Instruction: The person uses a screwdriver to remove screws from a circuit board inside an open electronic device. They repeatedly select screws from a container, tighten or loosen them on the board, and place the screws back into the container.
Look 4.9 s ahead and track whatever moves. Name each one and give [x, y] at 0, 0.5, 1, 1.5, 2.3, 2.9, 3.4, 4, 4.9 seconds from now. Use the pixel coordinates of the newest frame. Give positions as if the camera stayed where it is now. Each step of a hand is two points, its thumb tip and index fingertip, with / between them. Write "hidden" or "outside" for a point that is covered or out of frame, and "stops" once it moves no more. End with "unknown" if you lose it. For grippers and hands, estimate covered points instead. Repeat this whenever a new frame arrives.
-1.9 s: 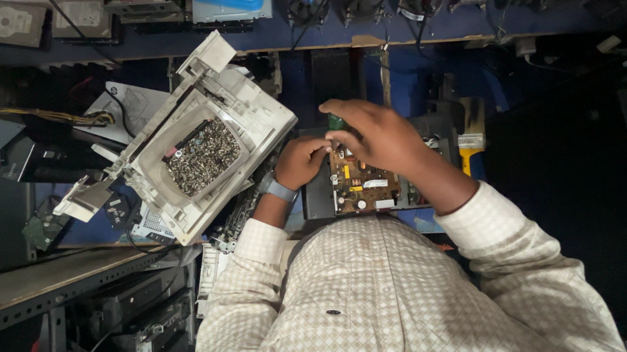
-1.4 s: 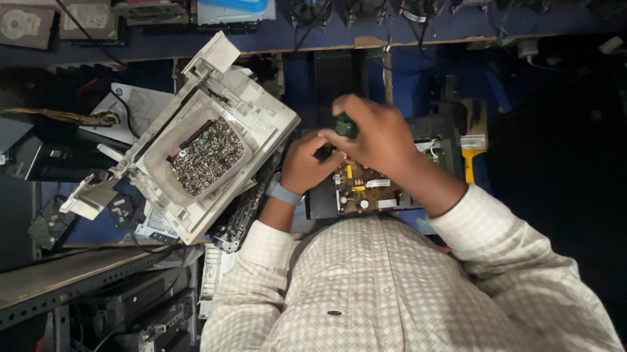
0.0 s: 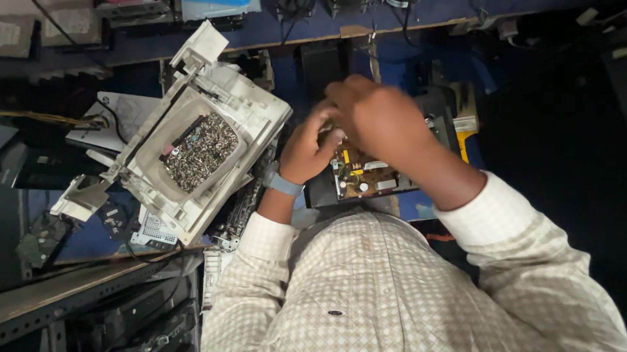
green-handled screwdriver: hidden hidden [323, 107] [329, 106] hidden hidden hidden hidden [321, 125]
left hand: [339, 135]/[335, 114] [330, 124]/[327, 107] [325, 121]/[327, 103] [334, 122]/[333, 117] [326, 127]/[317, 92] [331, 125]/[330, 106] [332, 122]/[324, 119] [332, 119]/[329, 107] [329, 133]/[323, 109]
right hand: [328, 115]/[336, 97] [331, 127]/[323, 106] [315, 124]/[318, 95] [311, 117]/[331, 92] [332, 127]/[327, 101] [330, 123]/[331, 105] [333, 128]/[328, 108] [330, 113]/[339, 104] [320, 150]/[326, 103]

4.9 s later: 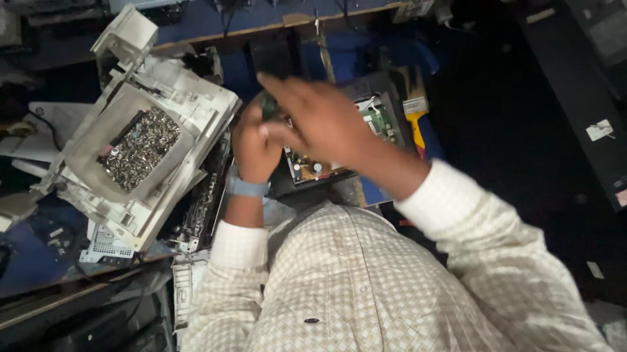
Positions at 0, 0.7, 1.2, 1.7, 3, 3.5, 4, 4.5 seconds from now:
green-handled screwdriver: [268, 108] [267, 169] [274, 168] [265, 157] [279, 171] [377, 176] [329, 196] [316, 197]
black toner cartridge: [392, 83] [392, 83] [392, 83] [407, 90] [452, 98] [413, 179] [362, 223] [349, 208]
left hand: [280, 117]/[270, 93] [285, 173]/[267, 159] [283, 171]/[273, 162] [275, 170]/[253, 155] [319, 190]/[301, 168] [439, 234]/[407, 173] [358, 241]/[342, 203] [333, 227]/[327, 193]
right hand: [267, 132]/[267, 82] [402, 166]/[419, 143] [412, 149]/[421, 129] [406, 120]/[419, 113] [438, 151]/[458, 131] [401, 230]/[436, 204] [373, 248]/[380, 188] [349, 227]/[339, 190]

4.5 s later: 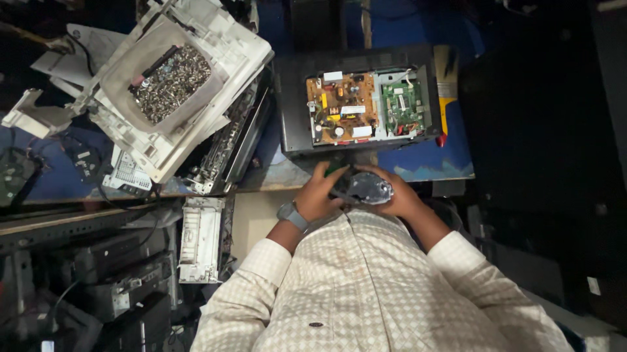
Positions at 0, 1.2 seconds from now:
left hand: [344, 202]/[345, 167] [344, 188]/[342, 158]
right hand: [360, 206]/[358, 166] [373, 200]/[377, 159]

